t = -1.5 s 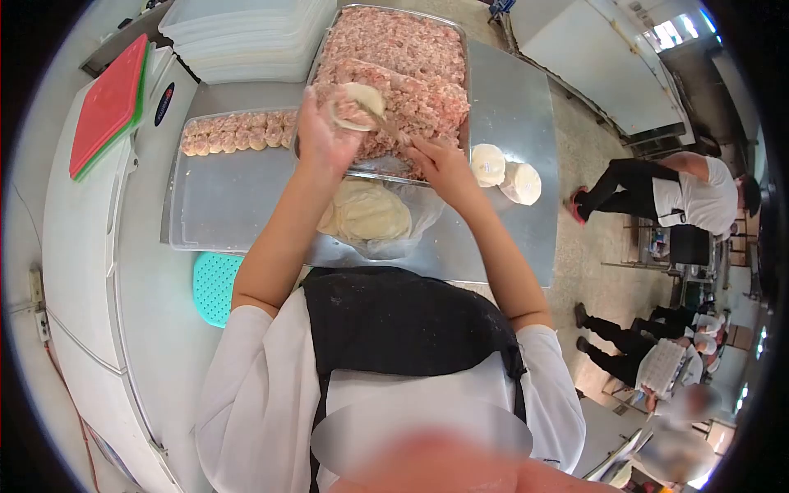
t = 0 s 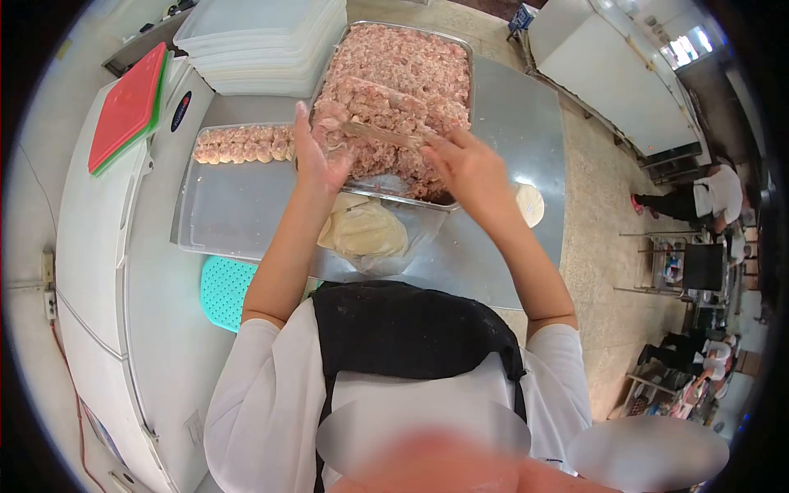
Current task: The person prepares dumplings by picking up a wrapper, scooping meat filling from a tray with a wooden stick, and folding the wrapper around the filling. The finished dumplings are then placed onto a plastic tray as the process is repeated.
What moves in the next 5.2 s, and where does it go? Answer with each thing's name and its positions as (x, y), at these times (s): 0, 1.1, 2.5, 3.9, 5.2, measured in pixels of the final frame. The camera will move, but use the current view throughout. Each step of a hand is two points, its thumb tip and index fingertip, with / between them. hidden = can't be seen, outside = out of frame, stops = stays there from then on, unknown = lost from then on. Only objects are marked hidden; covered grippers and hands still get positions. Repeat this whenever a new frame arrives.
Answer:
wooden stick: (385, 136) (419, 143) (302, 177) (399, 201) (407, 192)
dumpling wrapper: (330, 133) (365, 140) (276, 160) (288, 168) (288, 168)
left hand: (294, 109)/(333, 106) (380, 150)/(378, 134) (291, 175)/(286, 151) (287, 190)/(280, 153) (297, 192)/(302, 183)
right hand: (427, 158)/(430, 153) (449, 152)/(449, 148) (345, 206)/(354, 187) (423, 214)/(439, 222) (441, 199)/(445, 197)

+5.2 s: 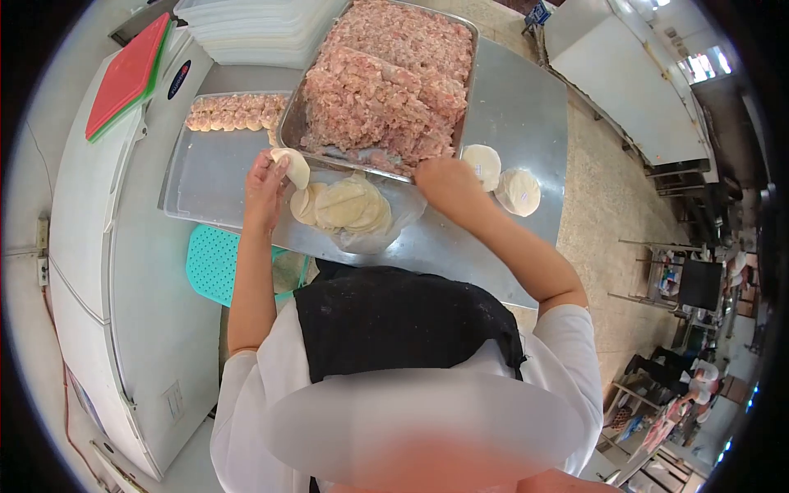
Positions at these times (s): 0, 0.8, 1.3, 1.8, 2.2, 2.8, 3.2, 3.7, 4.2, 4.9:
wooden stick: (392, 166) (332, 152) (374, 122) (391, 112) (396, 133) (435, 108) (397, 112) (372, 133) (364, 139) (433, 163)
dumpling wrapper: (292, 166) (268, 123) (338, 102) (335, 104) (366, 121) (353, 113) (352, 118) (339, 122) (246, 126) (265, 135)
left hand: (276, 159)/(283, 151) (247, 114)/(254, 106) (288, 72)/(337, 70) (312, 68)/(342, 62) (380, 136)/(393, 111) (378, 129)/(369, 93) (370, 122)/(361, 98) (358, 141)/(353, 112) (242, 145)/(240, 124) (258, 149)/(258, 120)
right hand: (428, 177)/(433, 175) (351, 153)/(362, 159) (407, 150)/(410, 135) (435, 139)/(434, 129) (440, 156)/(432, 144) (470, 132)/(465, 122) (443, 135)/(438, 122) (419, 158)/(414, 145) (379, 162)/(388, 152) (447, 172)/(459, 183)

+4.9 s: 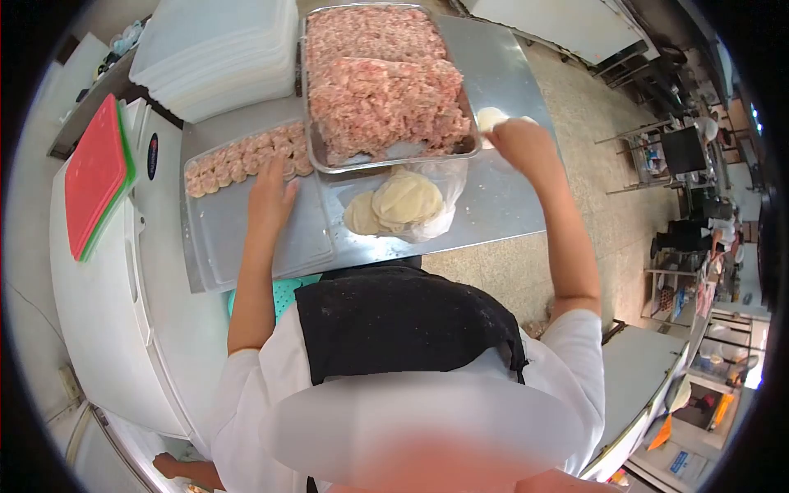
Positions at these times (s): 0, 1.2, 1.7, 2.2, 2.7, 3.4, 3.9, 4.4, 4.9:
wooden stick: (476, 134) (447, 143) (443, 149) (423, 105) (435, 110) (460, 116) (434, 101) (448, 101) (463, 93)
dumpling wrapper: hidden (400, 184) (387, 183) (389, 99) (368, 109) (429, 110) (387, 101) (395, 106) (405, 102)
left hand: (296, 182)/(285, 153) (399, 176)/(399, 170) (369, 154)/(378, 149) (357, 79)/(379, 72) (338, 80)/(371, 71) (458, 119)/(457, 95) (417, 109)/(400, 98) (416, 117)/(406, 102) (436, 104)/(423, 81)
right hand: (493, 137)/(502, 143) (462, 143)/(467, 141) (465, 149)/(477, 151) (439, 113)/(424, 121) (472, 128)/(465, 116) (494, 126)/(477, 121) (464, 107)/(454, 98) (483, 111)/(468, 102) (493, 111)/(481, 102)

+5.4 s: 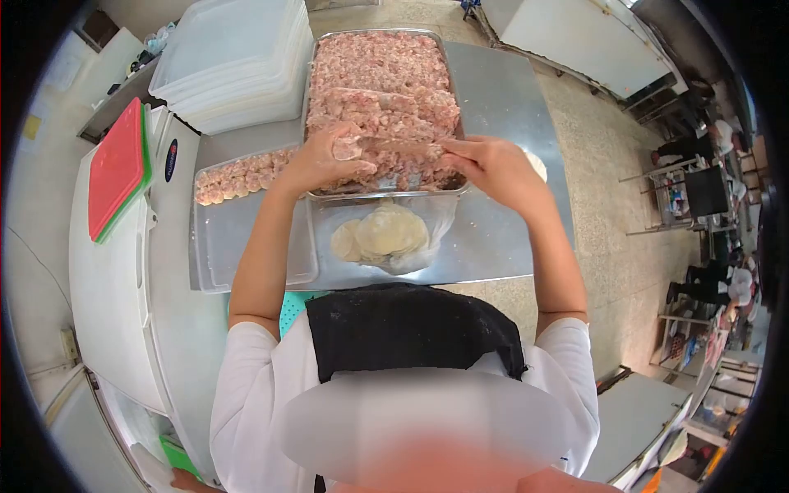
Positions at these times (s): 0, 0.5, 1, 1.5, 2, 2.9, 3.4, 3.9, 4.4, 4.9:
wooden stick: (399, 147) (389, 179) (410, 198) (441, 181) (462, 168) (387, 163) (392, 158) (445, 137) (436, 154) (446, 136)
dumpling wrapper: (346, 148) (244, 183) (267, 192) stops
dumpling wrapper: hidden hidden hidden hidden (389, 225) (340, 182) (354, 143) (374, 131) (396, 145) (381, 140)
left hand: (370, 165)/(361, 145) (247, 199)/(240, 178) (271, 199)/(256, 167) (386, 241)/(389, 225) (386, 223)/(385, 221) (328, 171)/(339, 162) (299, 122)/(345, 107) (351, 115)/(367, 103) (410, 159)/(408, 144) (405, 152)/(391, 116)
right hand: (449, 159)/(447, 146) (414, 207)/(417, 195) (428, 213)/(429, 211) (462, 186)/(463, 187) (483, 170)/(483, 171) (405, 174)/(410, 186) (414, 175)/(414, 163) (475, 159)/(468, 146) (467, 158)/(456, 149) (479, 143)/(474, 137)

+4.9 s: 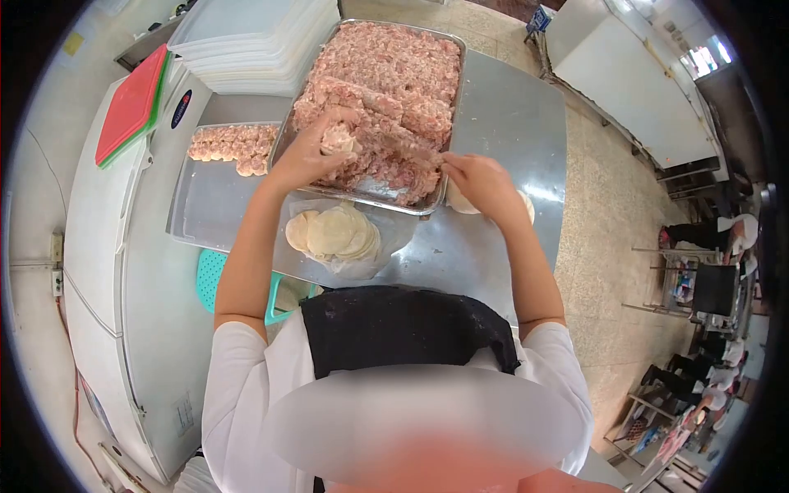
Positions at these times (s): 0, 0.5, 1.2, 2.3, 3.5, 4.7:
wooden stick: (417, 150) (365, 169) (361, 198) (395, 192) (410, 188) (332, 151)
dumpling wrapper: (338, 141) (340, 153) (210, 169) (232, 166) stops
dumpling wrapper: hidden hidden hidden (304, 230) (274, 188) (298, 141)
left hand: (353, 159)/(353, 117) (349, 175)/(352, 151) (212, 186)/(209, 166) (306, 239)/(312, 217) (266, 181)/(273, 171) (268, 115)/(302, 104)
right hand: (450, 167)/(451, 158) (413, 186)/(408, 166) (371, 230)/(376, 216) (409, 204)/(413, 206) (427, 199)/(433, 203) (334, 174)/(339, 162)

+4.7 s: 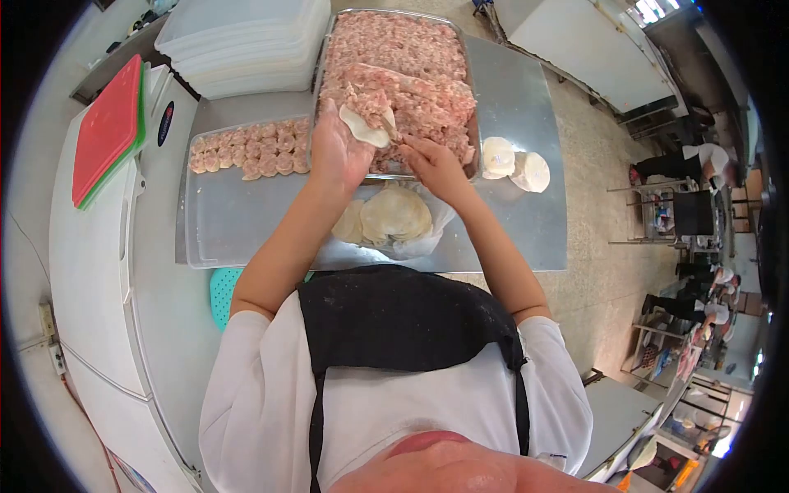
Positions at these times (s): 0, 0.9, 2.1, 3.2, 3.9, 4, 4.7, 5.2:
wooden stick: (393, 133) (482, 120) (454, 128) (386, 175) (468, 161) (466, 134) (444, 172) (463, 147)
dumpling wrapper: (365, 124) (449, 111) (410, 128) (206, 190) (233, 173) (236, 172) (268, 168) (268, 168)
dumpling wrapper: hidden hidden hidden hidden hidden hidden (395, 212) (369, 187)
left hand: (330, 98)/(361, 87) (437, 106)/(423, 83) (415, 147)/(404, 110) (220, 197)/(207, 174) (243, 189)/(234, 157) (266, 188)/(258, 158) (391, 218)/(388, 210) (358, 181)/(360, 172)
right hand: (402, 154)/(399, 143) (514, 134)/(503, 132) (496, 142)/(490, 130) (407, 212)/(406, 199) (477, 168)/(493, 174) (490, 141)/(498, 145) (466, 174)/(465, 174) (477, 151)/(476, 150)

